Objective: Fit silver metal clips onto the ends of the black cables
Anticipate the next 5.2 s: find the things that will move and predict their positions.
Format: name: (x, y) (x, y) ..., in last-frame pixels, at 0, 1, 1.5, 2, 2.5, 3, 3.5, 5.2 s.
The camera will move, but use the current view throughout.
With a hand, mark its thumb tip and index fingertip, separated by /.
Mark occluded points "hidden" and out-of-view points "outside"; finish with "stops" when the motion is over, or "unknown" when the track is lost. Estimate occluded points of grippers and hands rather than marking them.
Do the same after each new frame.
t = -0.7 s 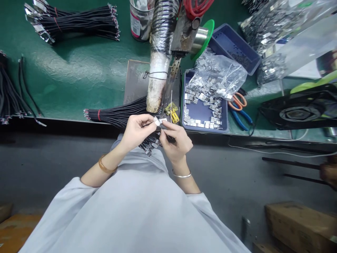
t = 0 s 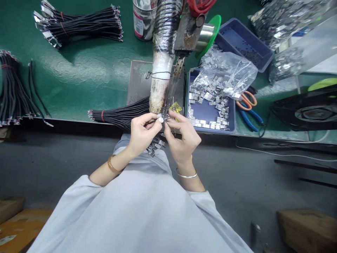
silver metal clip: (165, 119) (165, 126) (162, 124) (164, 120) (165, 125) (163, 127) (162, 126) hidden
thin silver solder wire: (173, 104) (169, 118) hidden hidden hidden (181, 106) (184, 116) (213, 110)
left hand: (162, 120)/(162, 124) (162, 130)/(162, 130) (160, 126)/(161, 129) (163, 121)/(162, 125) (161, 126)/(165, 128) (159, 130)/(159, 136) (161, 128)/(161, 132) (156, 131)/(156, 136)
right hand: (166, 124)/(165, 127) (170, 123)/(173, 127) (186, 128)/(187, 124) (166, 123)/(164, 125) (172, 123)/(173, 126) (168, 130)/(165, 129) (197, 128)/(199, 127) (225, 120)/(220, 118)

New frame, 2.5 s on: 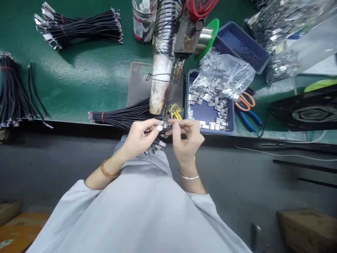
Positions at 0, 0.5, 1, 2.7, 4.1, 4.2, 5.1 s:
thin silver solder wire: hidden (181, 108) (184, 117) (213, 111) (174, 99) (176, 97) (176, 109)
left hand: (162, 127)/(165, 129) (160, 131)/(160, 137) (161, 129)/(161, 133) (157, 132)/(157, 137) (160, 129)/(159, 133) (160, 130)/(160, 133) (164, 130)/(161, 130)
right hand: (173, 124)/(174, 127) (168, 131)/(165, 130) (198, 129)/(200, 128) (225, 121)/(220, 119) (165, 128)/(163, 129) (165, 129)/(163, 130) (169, 133)/(166, 134)

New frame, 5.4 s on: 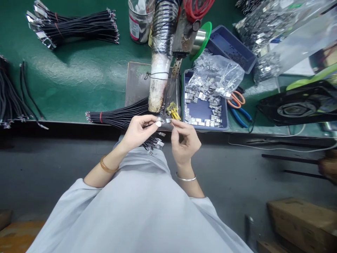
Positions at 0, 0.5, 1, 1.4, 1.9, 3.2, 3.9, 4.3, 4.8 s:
right hand: (172, 129)/(171, 131) (166, 130)/(166, 133) (167, 127)/(166, 130) (166, 125)/(164, 128) (167, 128)/(167, 131) (165, 125)/(165, 132) (168, 125)/(166, 126) (173, 123)/(172, 125) (166, 124)/(166, 126)

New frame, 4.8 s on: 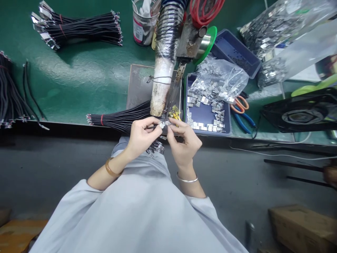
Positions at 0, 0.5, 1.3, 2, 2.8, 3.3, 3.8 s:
silver metal clip: hidden hidden hidden hidden hidden (192, 124) (170, 127)
thin silver solder wire: hidden hidden hidden hidden hidden (188, 95) (180, 97)
left hand: (161, 127)/(164, 129) (162, 124)/(164, 127) (161, 127)/(164, 129) (150, 130)/(145, 134) (152, 120)/(153, 121) (153, 123)/(157, 123) (163, 128)/(157, 134)
right hand: (168, 128)/(167, 130) (168, 127)/(167, 131) (168, 129)/(167, 135) (213, 110)/(219, 113) (215, 112)/(210, 113) (196, 124)/(202, 130) (173, 131)/(171, 135)

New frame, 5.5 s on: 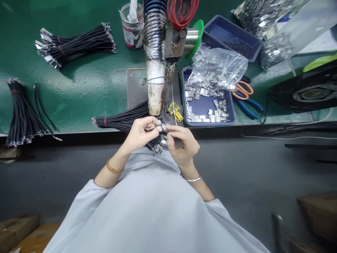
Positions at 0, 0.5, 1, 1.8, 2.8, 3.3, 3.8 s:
silver metal clip: (164, 128) (164, 123) (166, 121) (165, 122) (165, 123) (166, 127) (168, 123)
thin silver solder wire: (173, 104) (176, 101) (175, 100) (175, 100) (173, 100) (172, 111) hidden
left hand: (165, 130)/(159, 131) (165, 126)/(162, 128) (163, 125)/(164, 127) (161, 124)/(165, 125) (161, 125)/(163, 129) (162, 128)/(164, 133) (163, 125)/(164, 130)
right hand: (168, 134)/(167, 136) (166, 132)/(164, 135) (168, 130)/(168, 133) (168, 126)/(167, 130) (168, 126)/(168, 131) (169, 125)/(168, 129) (171, 127)/(169, 129)

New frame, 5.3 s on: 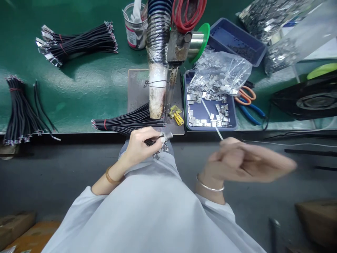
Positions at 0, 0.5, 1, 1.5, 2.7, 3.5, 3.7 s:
thin silver solder wire: (212, 119) (204, 103) hidden hidden hidden hidden hidden
left hand: (161, 136)/(163, 141) (159, 124)/(159, 127) (159, 131)/(161, 133) (161, 130)/(160, 133) (161, 129)/(163, 129) (161, 125)/(163, 128) (160, 123)/(163, 129)
right hand: (183, 134)/(186, 135) (206, 114)/(210, 116) (206, 108)/(206, 110) (164, 130)/(163, 132) (172, 130)/(169, 131) (168, 127)/(165, 129) (167, 127)/(164, 130)

